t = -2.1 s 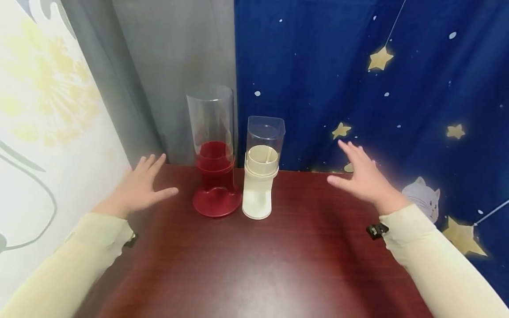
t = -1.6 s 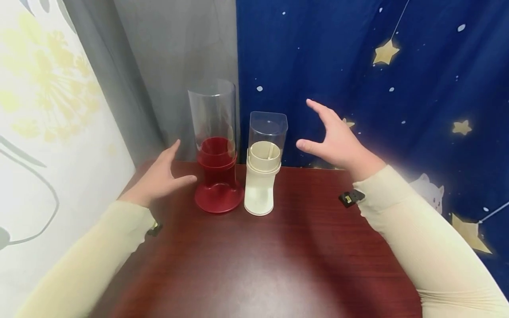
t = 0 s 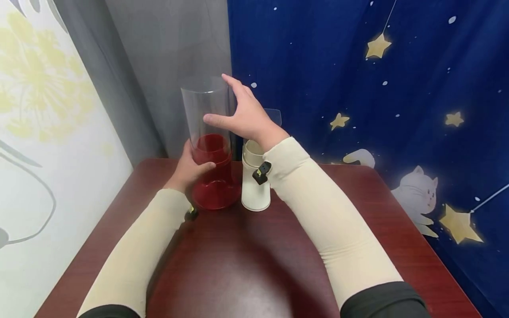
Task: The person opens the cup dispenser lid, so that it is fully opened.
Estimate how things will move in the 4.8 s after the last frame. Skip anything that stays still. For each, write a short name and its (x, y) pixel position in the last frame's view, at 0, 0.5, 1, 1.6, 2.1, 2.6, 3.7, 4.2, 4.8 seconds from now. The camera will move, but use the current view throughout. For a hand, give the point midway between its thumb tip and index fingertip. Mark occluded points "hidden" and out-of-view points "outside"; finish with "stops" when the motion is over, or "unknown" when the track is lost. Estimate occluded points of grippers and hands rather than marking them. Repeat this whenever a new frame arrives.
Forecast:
tall round clear dispenser lid: (209, 117) (210, 117) (209, 117) (208, 119) (208, 119) (212, 111) (219, 122) (237, 156) (266, 182)
right hand: (210, 94) (203, 85) (201, 86) (200, 91) (201, 91) (207, 74) (222, 82) (242, 122) (270, 155)

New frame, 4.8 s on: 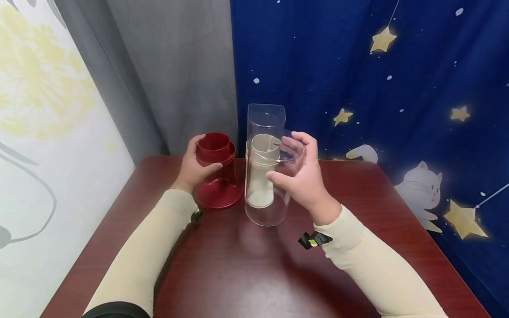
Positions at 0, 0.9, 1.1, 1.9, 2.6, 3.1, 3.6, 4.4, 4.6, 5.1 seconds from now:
tall round clear dispenser lid: (271, 179) (303, 172) stops
left hand: (208, 149) (208, 149) (208, 149) (208, 148) (238, 130) (254, 145) stops
right hand: (275, 152) (311, 152) (310, 151) (309, 146) (283, 111) (261, 123) (261, 122) (259, 120) (260, 119) (264, 121)

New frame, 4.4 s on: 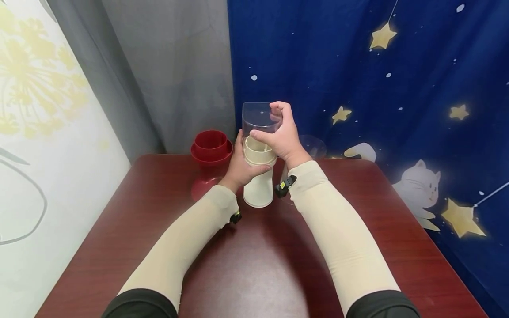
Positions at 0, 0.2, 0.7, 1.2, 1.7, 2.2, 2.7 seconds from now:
short flat-backed clear dispenser lid: (261, 132) (261, 131) (265, 131) (275, 114) (282, 120) (288, 135) (294, 149)
right hand: (257, 118) (258, 117) (262, 119) (278, 96) (285, 99) (292, 113) (302, 127)

